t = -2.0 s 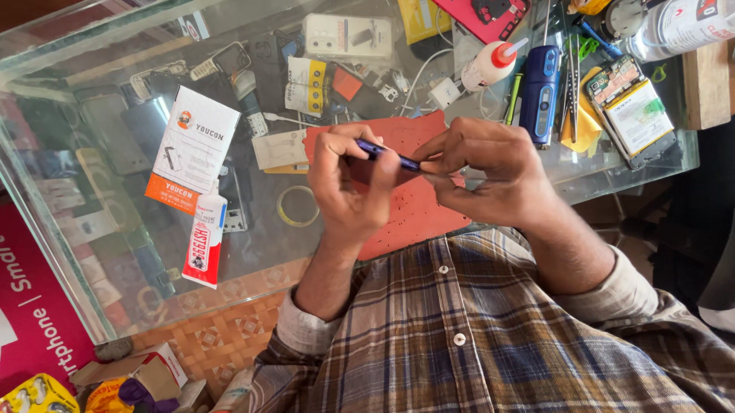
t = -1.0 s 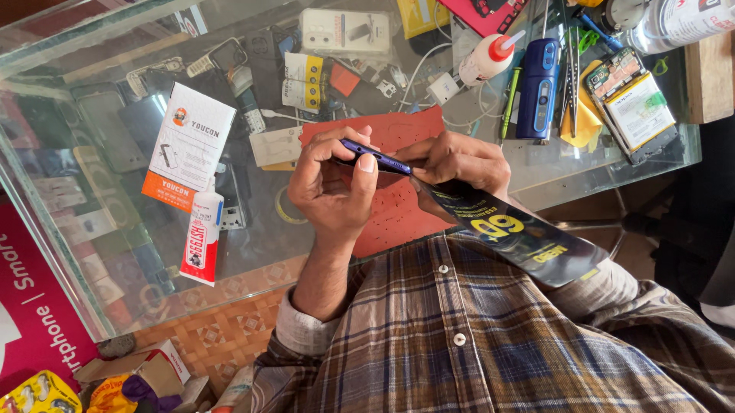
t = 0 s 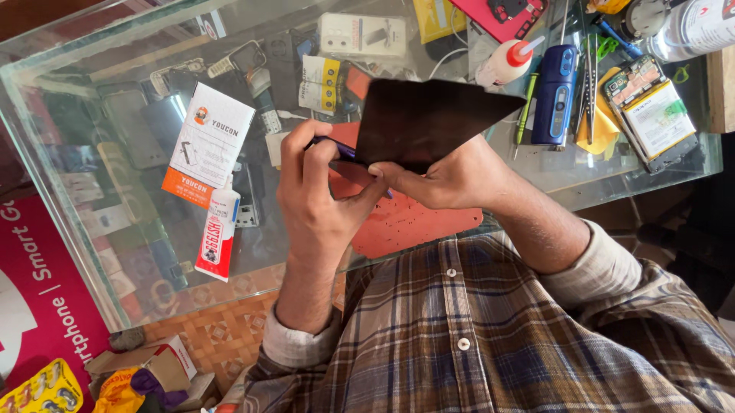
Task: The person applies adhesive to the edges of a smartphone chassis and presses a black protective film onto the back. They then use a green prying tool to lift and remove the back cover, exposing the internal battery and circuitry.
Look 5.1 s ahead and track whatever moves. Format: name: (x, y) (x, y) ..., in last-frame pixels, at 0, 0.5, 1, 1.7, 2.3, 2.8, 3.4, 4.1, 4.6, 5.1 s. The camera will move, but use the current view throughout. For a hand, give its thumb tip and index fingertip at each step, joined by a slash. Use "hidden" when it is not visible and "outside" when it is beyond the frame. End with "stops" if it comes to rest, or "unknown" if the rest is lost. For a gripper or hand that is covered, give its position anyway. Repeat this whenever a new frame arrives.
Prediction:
purple smartphone: (348, 155) (348, 152) (355, 153) (349, 148) (364, 140) (363, 138) (366, 142) stops
black plastic film sheet: (427, 120) (448, 105) (426, 167) (432, 78) (357, 42) stops
white oil bottle with red cap: (503, 64) (503, 64) (503, 64) (503, 64) (502, 63) (426, 157) (460, 150) (466, 162) (462, 173) (454, 188)
left hand: (385, 169)/(338, 147) (380, 160)/(345, 150) (391, 173)/(354, 158) (367, 140)/(344, 142) (350, 125)/(347, 119) (353, 117)/(343, 113) (354, 124)/(349, 120) (370, 125)/(363, 122) stops
right hand: (378, 174)/(377, 159) (379, 165)/(377, 154) (392, 176)/(403, 165) (415, 118)/(421, 113) (493, 88)/(520, 60) (418, 157)/(424, 109) (451, 172)/(460, 116) (456, 176)/(463, 128) (453, 186)/(457, 143) (450, 201)/(450, 164)

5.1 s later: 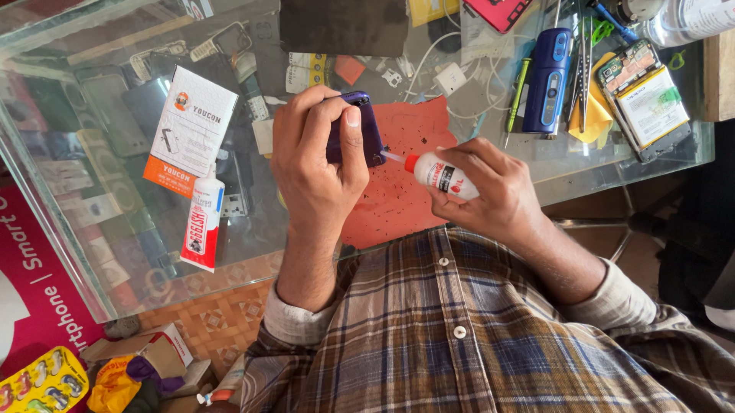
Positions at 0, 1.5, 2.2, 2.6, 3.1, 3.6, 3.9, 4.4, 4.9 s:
purple smartphone: (357, 130) (339, 140) (337, 142) (336, 141) (343, 155) (346, 160) (346, 160) (347, 160) (354, 162)
black plastic film sheet: (342, 25) (342, 25) (342, 25) (340, 21) (356, 49) (419, 30) (436, 63) (426, 182) (483, 135)
white oil bottle with red cap: (443, 177) outside outside outside outside hidden hidden hidden hidden
left hand: (352, 109)/(346, 109) (343, 112)/(314, 119) (339, 114)/(312, 123) (346, 114)/(315, 124) (329, 112)/(307, 127) (331, 119)/(308, 134) (332, 118)/(309, 133) (335, 119)/(312, 135) (349, 121)/(316, 132)
right hand: (440, 190)/(440, 153) outside outside (373, 42)/outside (393, 75)/(405, 17) (431, 82)/(457, 30) (491, 69)/(515, 25) (427, 195)/(438, 143) (468, 161)/(487, 136)

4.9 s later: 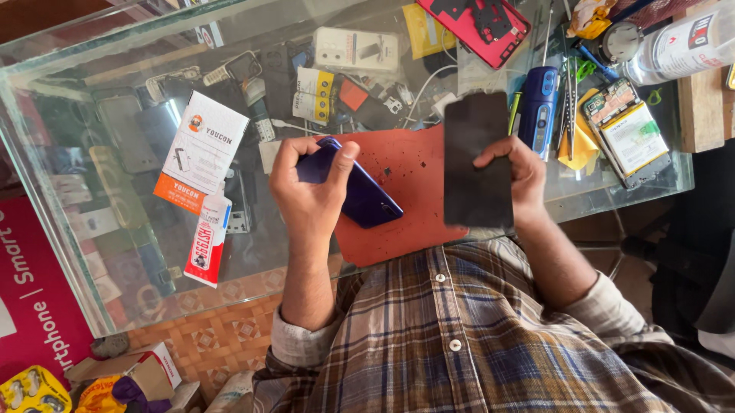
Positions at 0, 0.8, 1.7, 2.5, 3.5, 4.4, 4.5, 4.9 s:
purple smartphone: (356, 184) (392, 197) (381, 173) (380, 173) (363, 173) (367, 179) stops
black plastic film sheet: (478, 161) (393, 151) (458, 141) (477, 148) (466, 185) (467, 165) (466, 165) (463, 207)
left hand: (352, 145)/(321, 154) (354, 127)/(353, 137) (386, 138)/(355, 144) (377, 136)/(356, 141) (347, 149)/(340, 150) (358, 157)/(347, 158) (361, 161)/(350, 161) (359, 163)/(351, 161)
right hand: (464, 184)/(482, 161) (419, 252)/(397, 116) (396, 158)/(400, 140) (395, 164)/(396, 150) (391, 196)/(394, 198) (392, 185)/(388, 171) (390, 185)/(384, 168) (391, 194)/(408, 196)

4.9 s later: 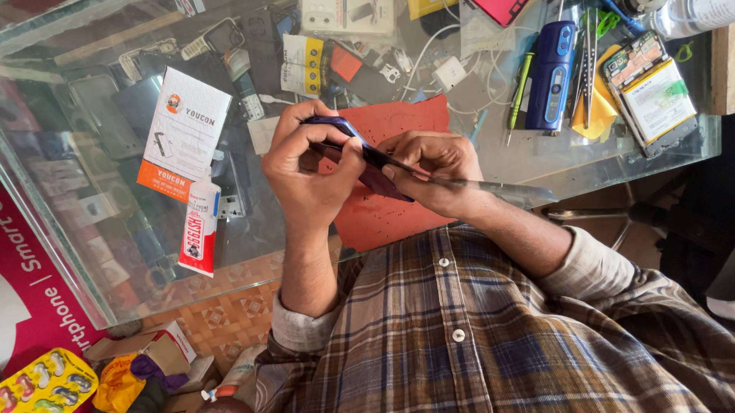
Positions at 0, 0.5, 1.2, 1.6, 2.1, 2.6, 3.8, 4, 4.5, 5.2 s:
purple smartphone: (365, 156) (365, 157) (364, 153) (365, 152) (362, 153) (356, 157) (357, 138) (359, 139) (358, 140) (366, 143)
black plastic film sheet: (471, 187) (478, 157) (472, 171) (483, 194) (487, 159) (429, 107) (481, 92) (465, 128) (442, 174) (444, 179)
dark phone back cover: (374, 180) (371, 180) (372, 183) (373, 184) (365, 181) (358, 176) (353, 168) (352, 172) (352, 166) (361, 169)
left hand: (356, 140)/(347, 138) (348, 145)/(340, 139) (351, 152)/(344, 137) (353, 155)/(345, 136) (342, 154)/(332, 136) (336, 138)/(330, 143) (359, 151)/(345, 132) (365, 158)/(350, 136) (374, 150)/(355, 147) (385, 155)/(369, 153)
right hand: (392, 172)/(409, 174) (395, 177)/(394, 170) (402, 182)/(403, 175) (406, 187)/(423, 192) (416, 185)/(413, 177) (482, 124)/(495, 110) (425, 163)/(424, 149) (409, 163)/(410, 156) (413, 182)/(414, 170) (420, 188)/(410, 178)

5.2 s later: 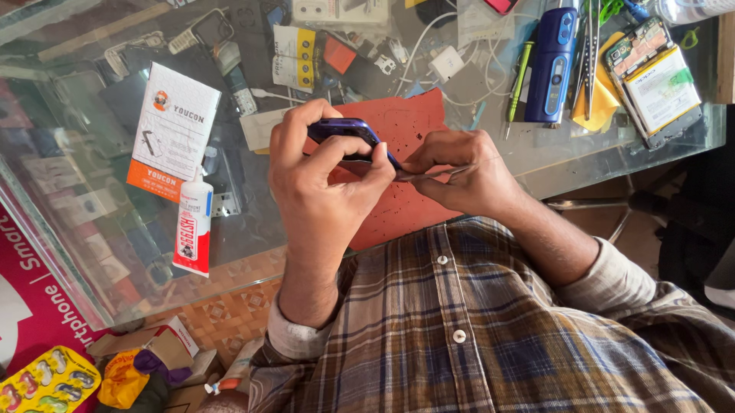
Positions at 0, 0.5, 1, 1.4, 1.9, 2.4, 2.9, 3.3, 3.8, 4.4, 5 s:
purple smartphone: (361, 139) (363, 137) (341, 143) (308, 158) (310, 161) (304, 161) (307, 166) (309, 167) (313, 175) (313, 169) (336, 155)
black plastic film sheet: (442, 173) (450, 193) (446, 178) (436, 187) (434, 178) (446, 203) (431, 246) (458, 190) (453, 226) (413, 227) (434, 55)
dark phone back cover: (356, 165) (359, 164) (353, 169) (308, 173) (308, 183) (304, 188) (306, 193) (307, 196) (310, 203) (306, 212) (354, 196)
left hand: (380, 151)/(364, 149) (381, 148)/(365, 148) (348, 151)/(330, 147) (292, 160)/(280, 157) (294, 176)/(282, 163) (290, 186)/(278, 166) (292, 194)/(281, 171) (296, 199)/(284, 175) (307, 209)/(293, 184) (306, 213)/(287, 169) (334, 194)/(306, 152)
right hand: (417, 183)/(408, 173) (430, 191)/(424, 176) (405, 184)/(419, 183) (389, 186)/(389, 173) (395, 183)/(403, 183) (386, 184)/(391, 180) (401, 204)/(388, 182) (400, 186)/(406, 183) (400, 205)/(395, 189) (400, 214)/(386, 188) (434, 179)/(460, 136)

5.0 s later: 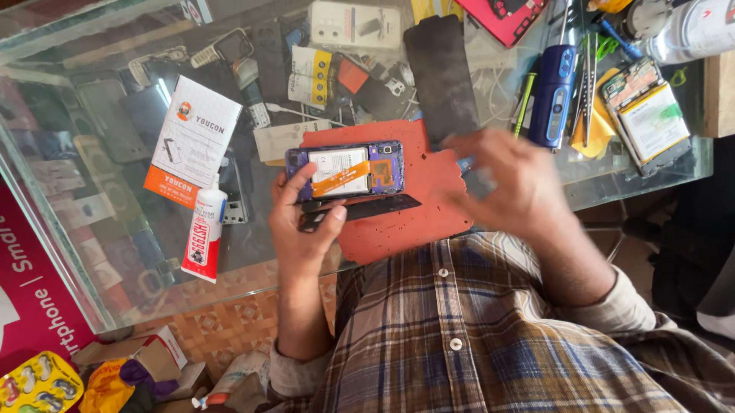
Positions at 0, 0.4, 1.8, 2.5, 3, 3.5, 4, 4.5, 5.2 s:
purple smartphone: (345, 170) (362, 183) (375, 156) (414, 162) (414, 163) (398, 164) stops
black plastic film sheet: (441, 80) (441, 80) (441, 80) (441, 80) (336, 86) (268, 100) stops
dark phone back cover: (362, 210) (410, 169) (424, 68) (394, 73) (427, 50) (434, 51) stops
thin green screwdriver: (524, 104) (524, 104) (524, 104) (524, 104) (524, 104) (524, 104) (508, 101) (493, 99) (572, 64)
left hand: (340, 208)/(315, 165) (300, 193)/(285, 174) (354, 189)/(354, 172) (425, 207)/(412, 211) (335, 112)/(323, 83) (365, 172)/(326, 119) (392, 203)/(365, 150) (387, 192)/(365, 157) (343, 170)/(343, 156)
right hand: (438, 197)/(464, 157) (456, 176)/(458, 163) (391, 86)/(411, 47) (420, 99)/(398, 50) (439, 84)/(444, 44) (399, 196)/(390, 135) (498, 112)/(519, 77) (497, 109)/(503, 80) (546, 71)/(584, 69)

